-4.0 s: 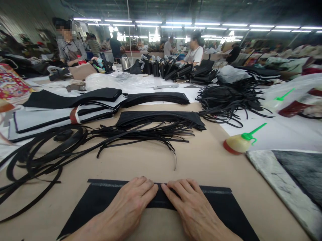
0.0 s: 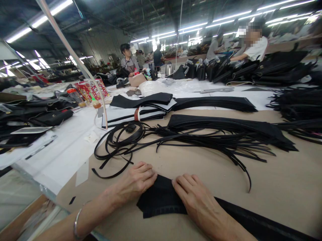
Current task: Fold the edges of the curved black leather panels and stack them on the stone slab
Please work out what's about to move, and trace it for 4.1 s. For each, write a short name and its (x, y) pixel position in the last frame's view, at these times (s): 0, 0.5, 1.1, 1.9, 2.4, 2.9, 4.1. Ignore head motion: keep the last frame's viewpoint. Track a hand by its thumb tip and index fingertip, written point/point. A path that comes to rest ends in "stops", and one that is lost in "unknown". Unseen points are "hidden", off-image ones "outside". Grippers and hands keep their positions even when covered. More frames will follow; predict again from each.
curved black leather panel: (220, 208) (221, 206) (246, 219) (211, 207) (216, 211) (227, 215) (268, 237)
left hand: (154, 180)/(158, 178) (160, 183)/(169, 181) (158, 186)/(174, 183) (167, 186)/(184, 187) (197, 202)/(216, 200) (199, 204)/(218, 201) (231, 222)/(256, 220)
right hand: (183, 192)/(173, 189) (181, 190)/(173, 187) (196, 197)/(190, 196) (221, 207)/(212, 203) (223, 209)/(219, 206) (247, 222)/(241, 219) outside

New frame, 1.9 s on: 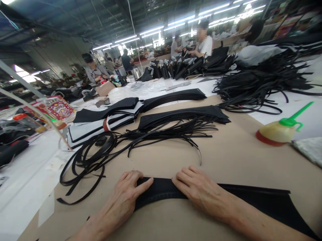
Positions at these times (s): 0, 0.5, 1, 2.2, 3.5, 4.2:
curved black leather panel: (174, 188) (177, 190) (184, 190) (210, 194) (233, 199) (206, 194)
left hand: (136, 185)/(153, 180) (162, 189)/(177, 181) (163, 190)/(178, 181) (186, 194)/(202, 184) (212, 196)/(229, 186) (230, 198)/(245, 185)
right hand: (182, 185)/(175, 185) (182, 186)/(179, 185) (197, 188)/(194, 188) (227, 194)/(226, 195) (256, 194)/(248, 193) (265, 198)/(248, 191)

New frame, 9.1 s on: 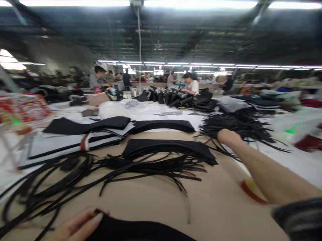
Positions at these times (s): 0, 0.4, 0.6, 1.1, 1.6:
pink thread snips: hidden hidden (132, 222) (134, 238) outside

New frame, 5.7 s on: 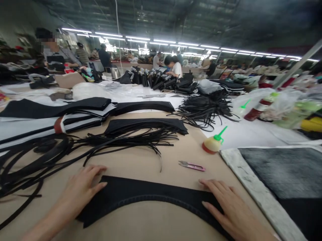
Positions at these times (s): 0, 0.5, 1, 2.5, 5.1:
curved black leather panel: (153, 191) (149, 155) (145, 127) (149, 123) (149, 123)
curved black leather panel: (304, 218) hidden hidden outside outside

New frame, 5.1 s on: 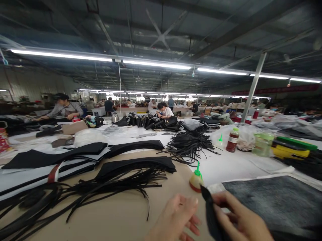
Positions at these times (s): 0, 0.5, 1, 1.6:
curved black leather panel: (212, 216) (185, 237) outside outside
right hand: (214, 205)/(211, 202) outside/(123, 234) outside outside

